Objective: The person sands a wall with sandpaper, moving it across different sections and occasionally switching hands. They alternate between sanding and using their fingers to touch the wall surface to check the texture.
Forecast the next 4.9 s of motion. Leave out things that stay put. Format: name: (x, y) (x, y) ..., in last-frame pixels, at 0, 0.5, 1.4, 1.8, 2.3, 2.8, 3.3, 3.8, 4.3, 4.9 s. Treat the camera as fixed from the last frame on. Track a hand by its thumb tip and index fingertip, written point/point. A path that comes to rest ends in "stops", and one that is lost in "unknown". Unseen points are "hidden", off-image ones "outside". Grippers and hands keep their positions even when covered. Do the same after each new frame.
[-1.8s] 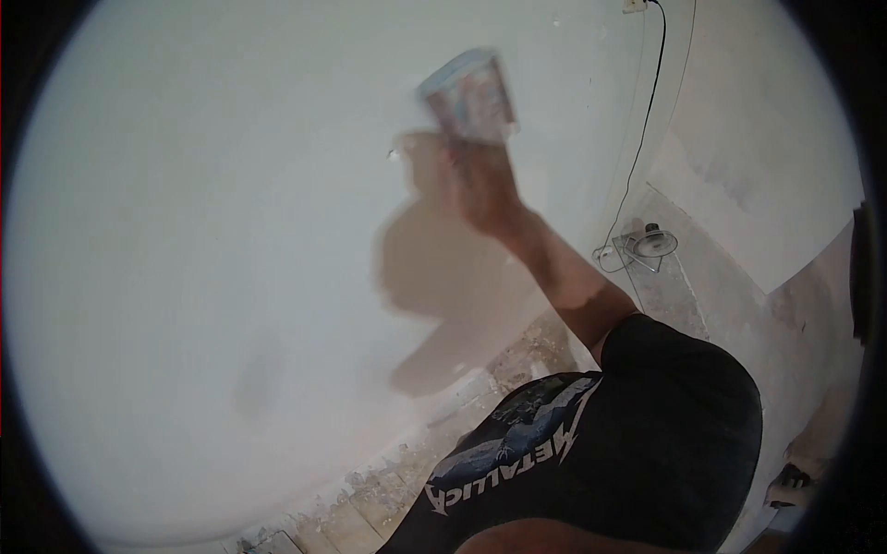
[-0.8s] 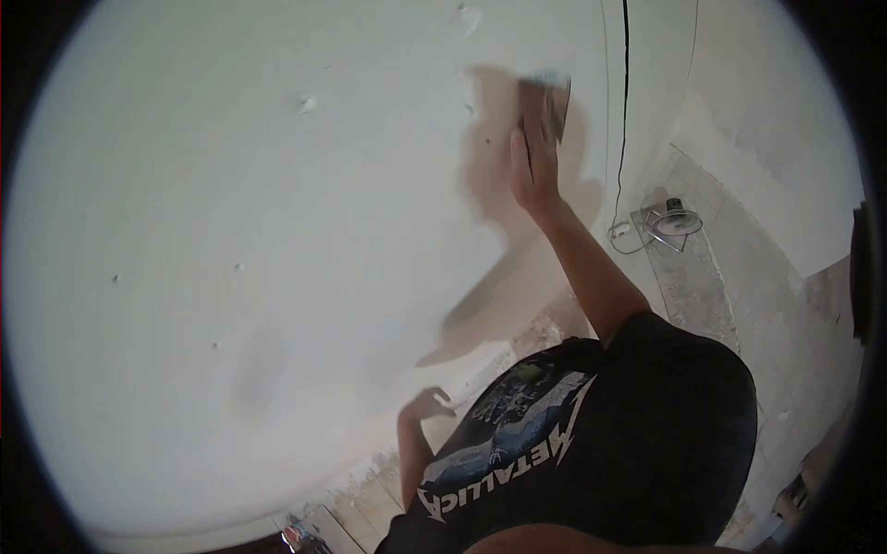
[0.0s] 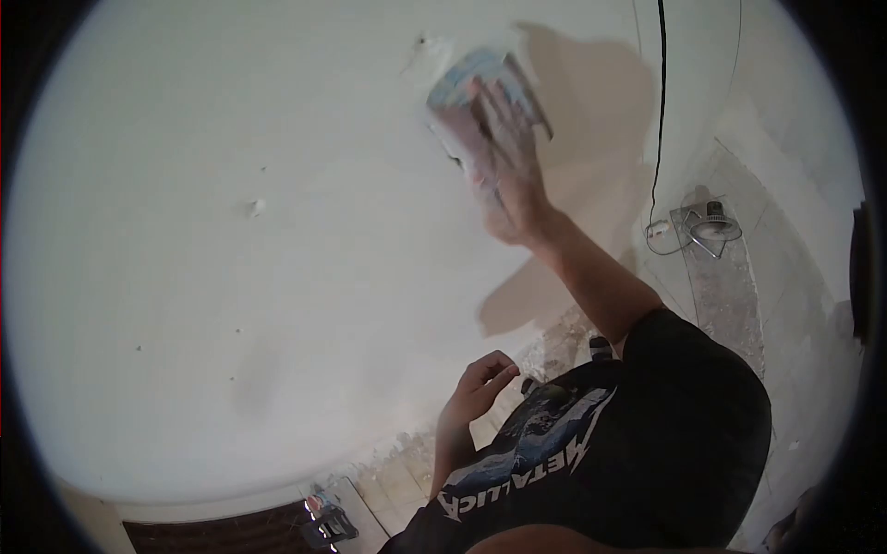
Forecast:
folded sheet of sandpaper: (485, 102) (536, 96) (399, 287) (611, 214) (560, 209) (555, 183) (481, 214) (425, 287) (413, 276) (496, 225)
left hand: (512, 369)/(513, 371) (440, 386)/(443, 381) (386, 421)/(410, 403) (435, 419)/(430, 406) (471, 390)/(454, 375) (500, 386)/(498, 383) (472, 402)/(462, 402) (429, 437)/(405, 421) (432, 426)/(413, 415) (466, 404)/(459, 399)
right hand: (480, 167)/(464, 112) (514, 148)/(512, 95) (410, 317)/(378, 290) (581, 251)/(576, 224) (551, 248)/(547, 197) (550, 217)/(539, 173) (470, 250)/(466, 207) (435, 317)/(416, 286) (420, 310)/(407, 273) (496, 269)/(481, 222)

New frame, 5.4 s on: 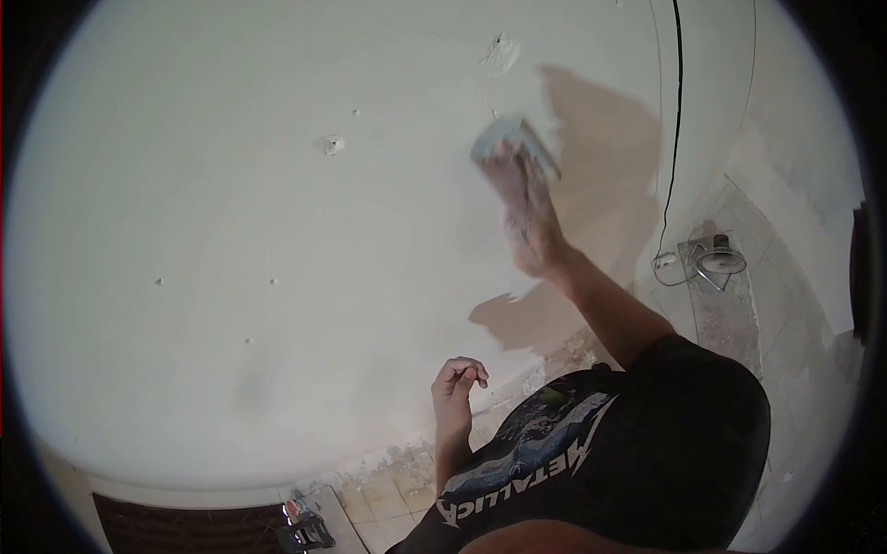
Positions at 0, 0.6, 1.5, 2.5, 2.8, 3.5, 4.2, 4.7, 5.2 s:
folded sheet of sandpaper: (513, 155) (485, 185) (501, 242) (498, 183) (544, 167) (549, 186) (511, 178) (531, 204) (545, 202)
right hand: (506, 212)/(496, 163) (489, 237)/(473, 193) (491, 271)/(489, 240) (498, 220)/(488, 179) (528, 205)/(523, 165) (529, 217)/(532, 182) (489, 219)/(493, 184) (503, 230)/(510, 193) (527, 231)/(529, 187)

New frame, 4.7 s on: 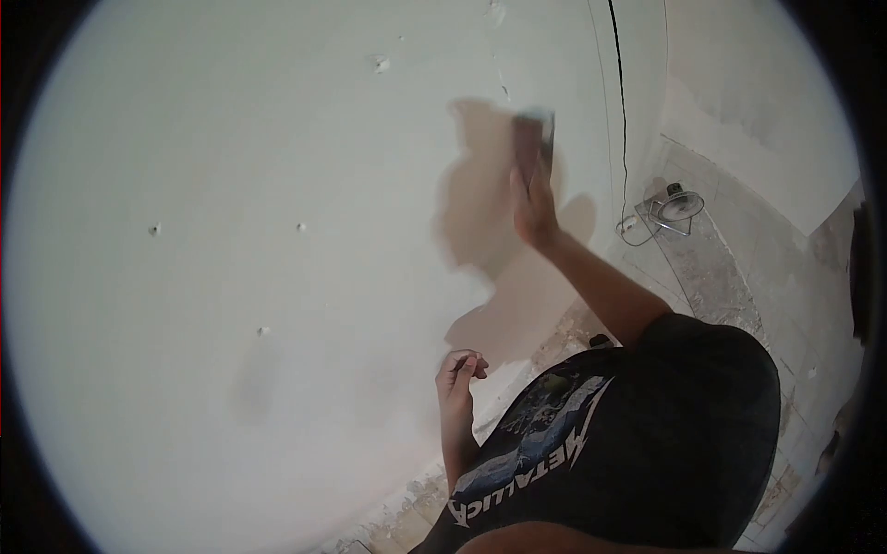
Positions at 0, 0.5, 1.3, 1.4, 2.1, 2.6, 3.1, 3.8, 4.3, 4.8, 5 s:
folded sheet of sandpaper: (532, 144) (544, 140) (552, 58) (515, 41) (547, 412) (565, 440) (502, 393) (384, 360) (373, 374) (361, 376) (352, 432)
left hand: (471, 358)/(479, 359) (501, 329)/(509, 330) (539, 338)/(547, 339) (544, 344)/(552, 344) (531, 433)/(528, 392) (578, 458)/(568, 432) (506, 404)/(484, 394) (402, 337)/(368, 357) (392, 359)/(353, 376) (390, 368)/(347, 369) (365, 414)/(340, 426)
right hand: (511, 175)/(510, 138) (532, 171)/(530, 126) (542, 95)/(534, 63) (516, 90)/(505, 50) (549, 401)/(535, 399) (565, 428)/(557, 422) (563, 333)/(550, 325) (553, 266)/(549, 268) (488, 331)/(483, 330) (486, 361)/(485, 356) (496, 356)/(494, 352)

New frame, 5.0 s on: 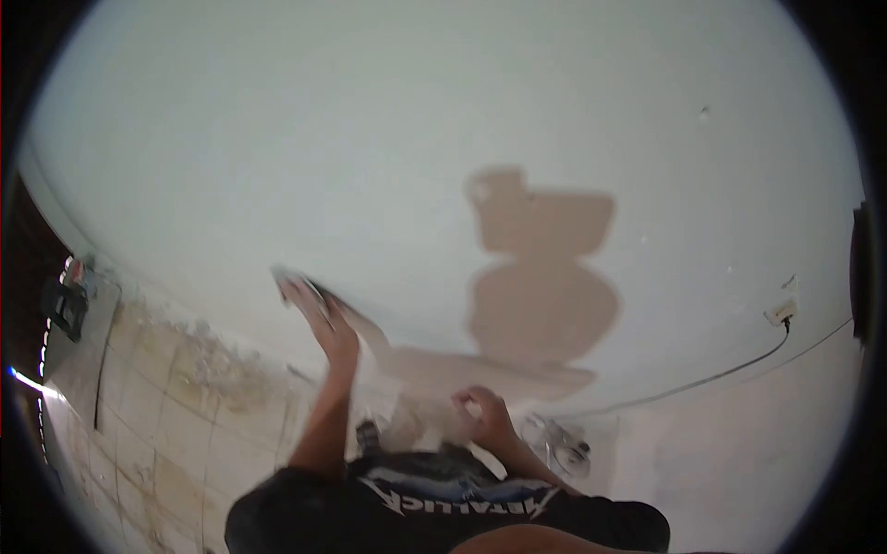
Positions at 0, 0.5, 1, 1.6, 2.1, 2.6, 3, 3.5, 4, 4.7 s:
folded sheet of sandpaper: (301, 289) (391, 313) (525, 323) (453, 268) (325, 262) (329, 279) (446, 310) (464, 265) (402, 261) (284, 226)
left hand: (331, 297)/(302, 273) (393, 328)/(396, 294) (515, 343)/(535, 314) (478, 300)/(468, 263) (374, 272)/(337, 238) (361, 292)/(329, 264) (450, 331)/(450, 296) (481, 299)/(493, 262) (428, 289)/(437, 255) (336, 257)/(303, 218)
right hand: (458, 402)/(460, 398) (464, 410)/(464, 398) (529, 419)/(521, 411) (550, 428)/(535, 418) (525, 422)/(517, 416) (514, 415)/(509, 400) (511, 421)/(509, 397) (527, 432)/(522, 412) (546, 433)/(544, 402) (511, 431)/(507, 403)

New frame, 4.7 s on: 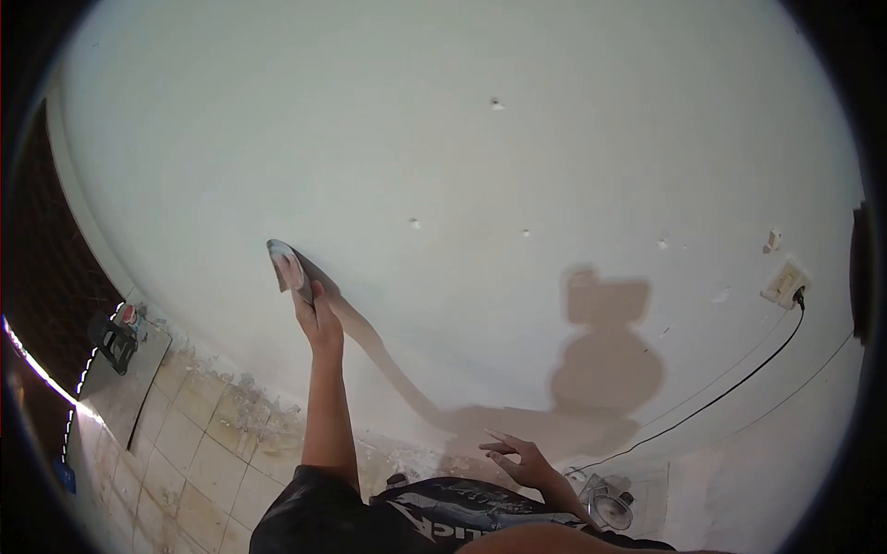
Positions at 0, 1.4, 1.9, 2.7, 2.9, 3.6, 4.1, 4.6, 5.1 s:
folded sheet of sandpaper: (290, 267) (449, 322) (395, 280) (516, 327) (412, 336) (321, 300) (429, 349) (407, 308) (425, 298)
left hand: (327, 291)/(302, 262) (461, 356)/(460, 319) (440, 307)/(413, 286) (497, 348)/(511, 314) (423, 350)/(406, 324) (340, 320)/(332, 291) (438, 365)/(444, 337) (440, 333)/(422, 304) (454, 331)/(447, 297)
right hand: (493, 457)/(491, 429) (538, 456)/(532, 456) (580, 451)/(573, 450) (541, 439)/(534, 437) (533, 433)/(527, 431) (476, 437)/(469, 432) (498, 436)/(493, 431) (539, 447)/(532, 443) (553, 442)/(547, 433)

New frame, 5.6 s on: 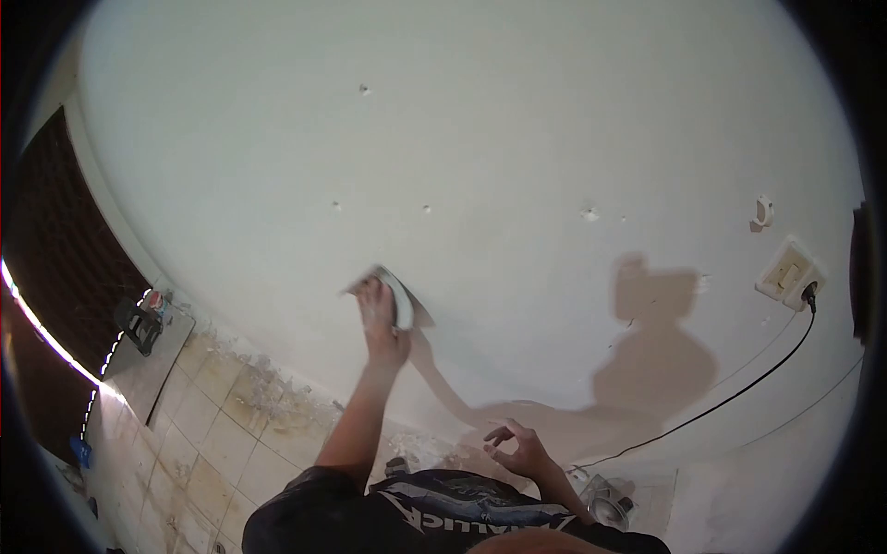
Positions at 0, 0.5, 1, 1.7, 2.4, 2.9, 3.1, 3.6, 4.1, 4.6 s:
folded sheet of sandpaper: (384, 295) (289, 290) (369, 326) (528, 357) (557, 418) (645, 385) (524, 352) (563, 309) (617, 342) (670, 370)
left hand: (397, 321)/(384, 286) (310, 298)/(307, 287) (375, 339)/(369, 314) (510, 386)/(520, 368) (542, 425)/(539, 420) (486, 421)/(495, 402) (438, 398)/(450, 388) (382, 405)/(402, 400) (342, 362)/(358, 362) (386, 378)/(397, 381)
right hand: (488, 447)/(490, 425) (440, 426)/(442, 406) (447, 431)/(450, 416) (532, 437)/(536, 420) (546, 451)/(551, 415) (606, 393)/(616, 369) (525, 370)/(532, 340) (526, 318)/(546, 294) (578, 343)/(599, 323) (637, 369)/(655, 361)

